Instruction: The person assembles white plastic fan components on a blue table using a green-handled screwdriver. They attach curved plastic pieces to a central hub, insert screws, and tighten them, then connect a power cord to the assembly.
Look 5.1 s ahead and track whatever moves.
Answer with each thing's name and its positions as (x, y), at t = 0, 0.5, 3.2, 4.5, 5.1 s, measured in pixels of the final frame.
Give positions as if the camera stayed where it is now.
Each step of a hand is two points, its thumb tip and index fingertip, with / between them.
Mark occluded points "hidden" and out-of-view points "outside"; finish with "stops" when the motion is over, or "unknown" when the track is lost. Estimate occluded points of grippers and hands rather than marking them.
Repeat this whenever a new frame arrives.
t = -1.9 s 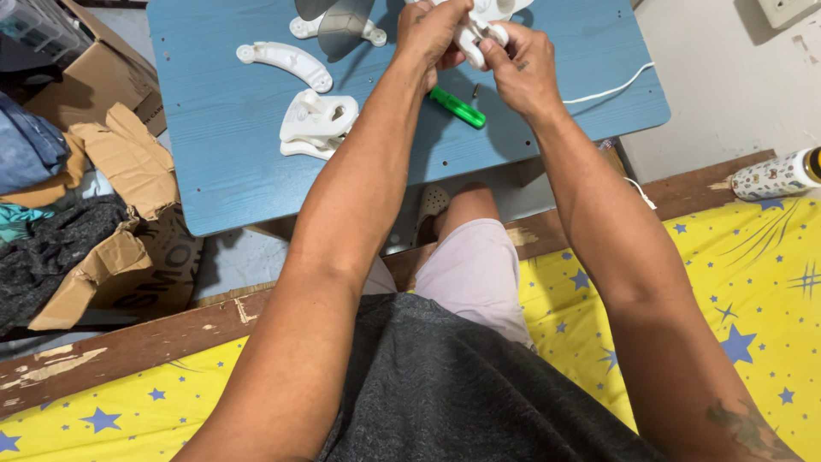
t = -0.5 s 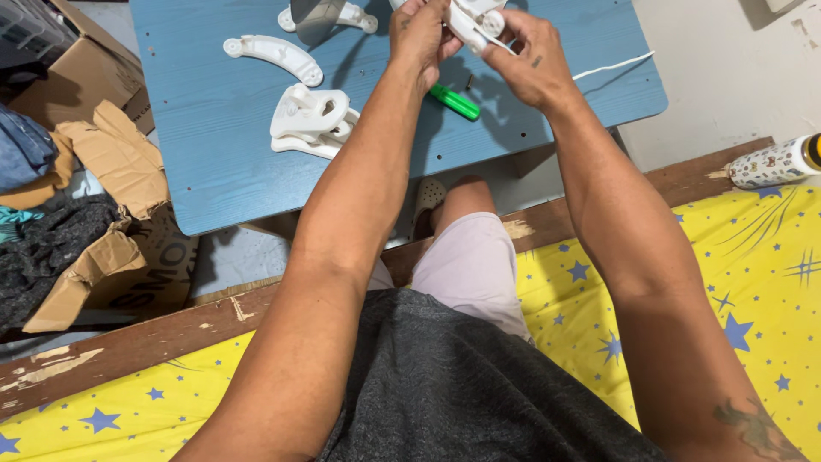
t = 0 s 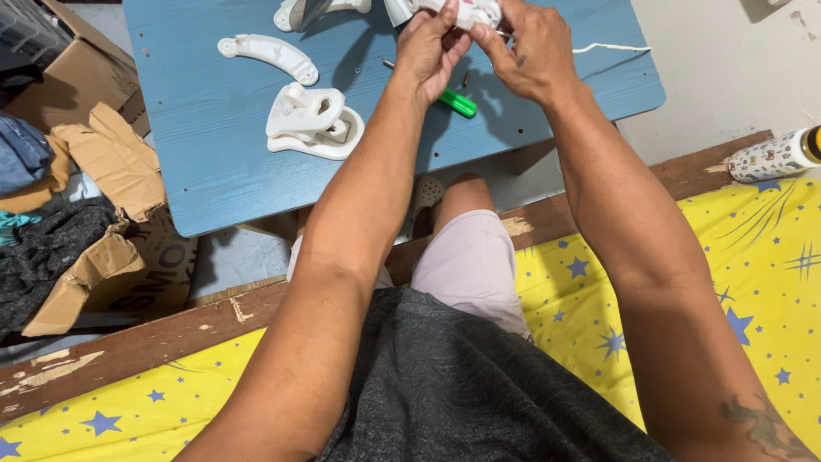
white plastic clamp base: (475, 12) (478, 10) hidden (527, 44) (531, 50)
white power cord with plug: (608, 47) (606, 54) hidden (629, 66) (630, 71)
left hand: (449, 2)/(452, 6) (467, 3)/outside outside outside outside
right hand: (475, 33)/(487, 16) (488, 17)/(492, 19) unknown

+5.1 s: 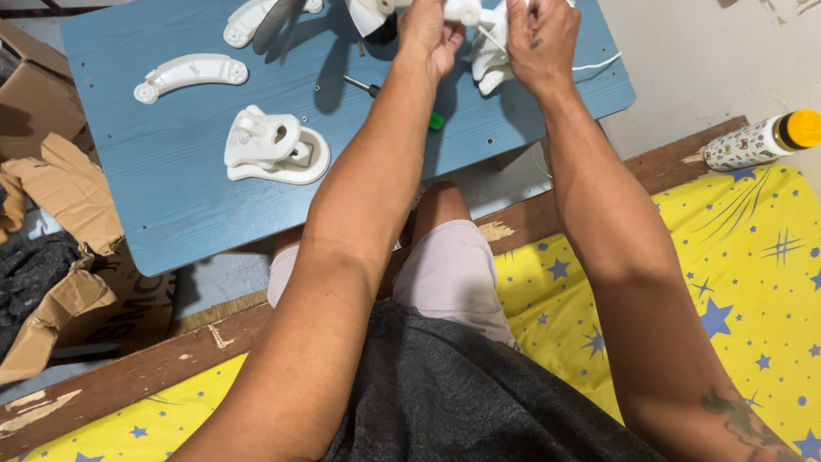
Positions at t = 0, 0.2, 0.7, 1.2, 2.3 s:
white plastic clamp base: (494, 49) (499, 48) (496, 52) (502, 53) (488, 29)
white power cord with plug: (595, 65) (596, 66) (594, 68) (600, 68) (608, 168)
left hand: outside (445, 8)/(452, 16) (450, 53)/(440, 31) (441, 17)/(432, 50) (429, 15)/(435, 18)
right hand: outside/(522, 25) outside/(527, 29) (518, 2)/(529, 30) (527, 0)/(534, 25) (528, 15)/(536, 20)

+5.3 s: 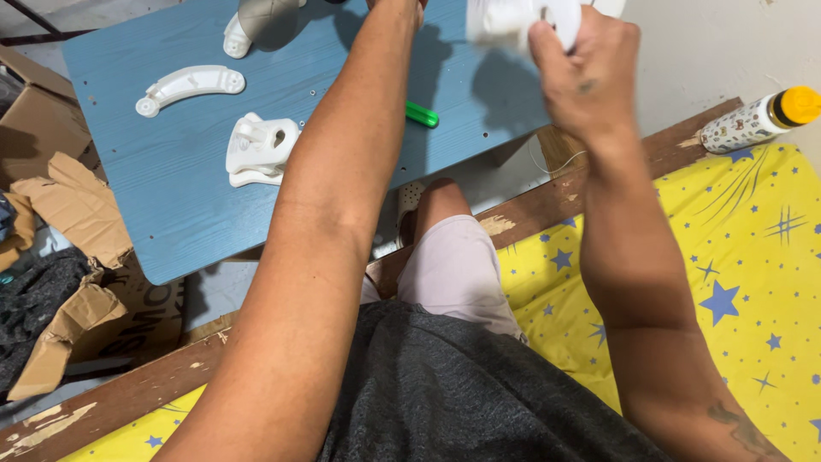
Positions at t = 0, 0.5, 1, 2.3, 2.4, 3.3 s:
white plastic clamp base: (529, 19) (486, 8) (496, 14) (493, 15) (493, 17) (468, 39)
right hand: (539, 29)/(540, 55) (473, 1)/(487, 1) (483, 6)/(492, 15) (486, 40)/(503, 34) (519, 31)/(511, 24) (472, 9)/(464, 5)

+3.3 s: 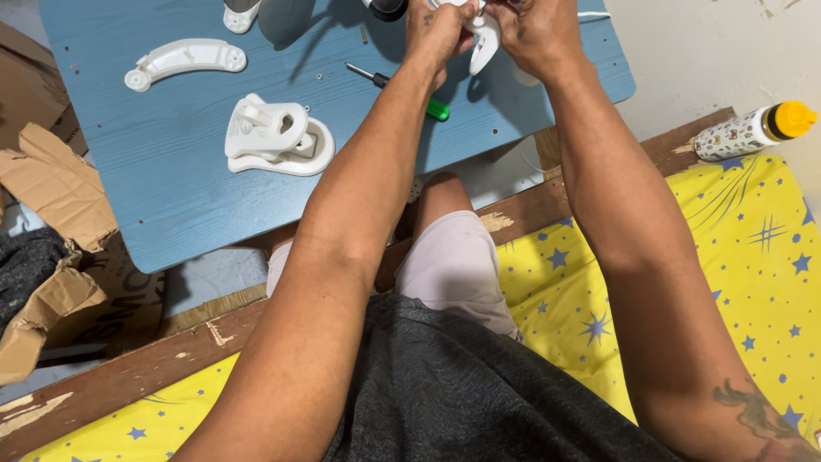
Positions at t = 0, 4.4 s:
white fan head with grey blades and curved arm: (385, 6) (343, 10)
white plastic clamp base: (482, 36) (478, 55)
left hand: (471, 4)/outside (431, 29)/(426, 28)

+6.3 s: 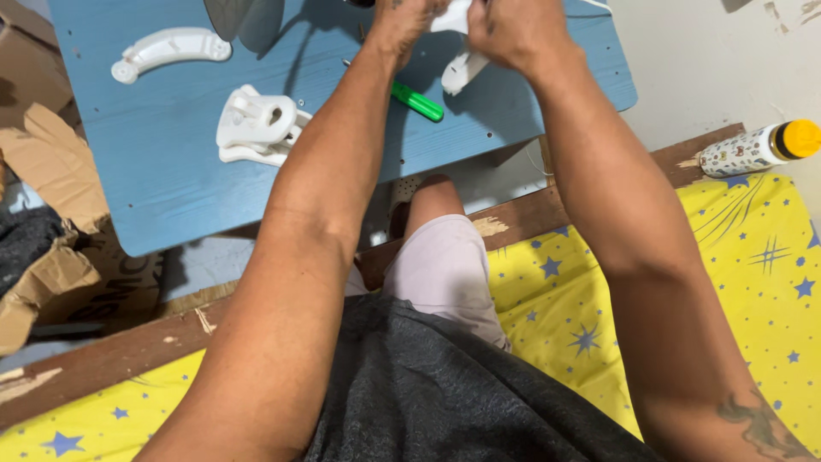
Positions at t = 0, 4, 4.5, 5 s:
white fan head with grey blades and curved arm: (359, 3) outside outside outside
white plastic clamp base: (462, 45) (498, 48) (495, 47) (489, 48)
green-handled screwdriver: (408, 98) hidden (531, 18) (530, 18)
left hand: outside/(440, 2) (489, 5)/outside (484, 4)/(473, 2) (481, 5)/(467, 5)

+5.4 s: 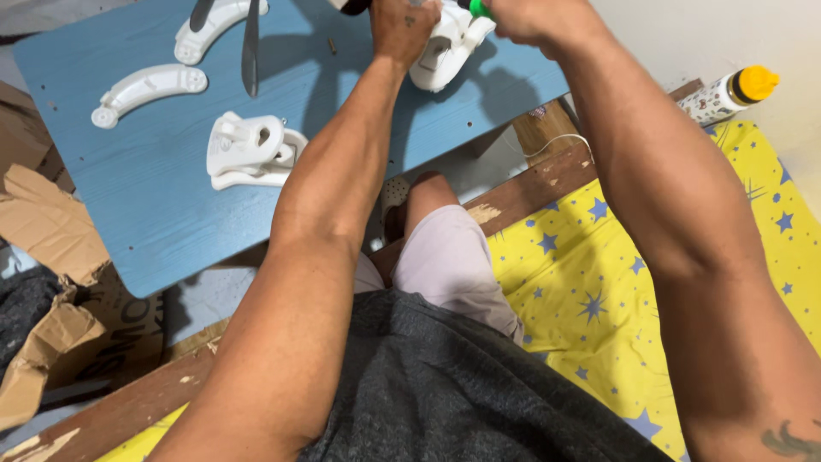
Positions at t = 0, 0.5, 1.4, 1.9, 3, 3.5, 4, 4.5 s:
white fan head with grey blades and curved arm: (350, 5) (341, 7) (339, 4) (336, 6) (326, 17) (331, 13) stops
white plastic clamp base: (449, 49) (443, 49) (426, 48) (427, 51) (438, 53) (441, 45) stops
green-handled screwdriver: (478, 8) (469, 18) (470, 23) (463, 17) (463, 13) (471, 3) (465, 1) outside
left hand: (435, 2)/(416, 2) (429, 11)/(417, 12) (421, 2)/(415, 13) (420, 6)/(404, 3) outside/(397, 11) outside/(397, 4) outside outside
right hand: (483, 11)/(498, 19) (478, 28)/(493, 25) (476, 27)/(481, 40) (468, 27)/(487, 34) (471, 28)/(483, 16) (482, 26)/(492, 12) unknown

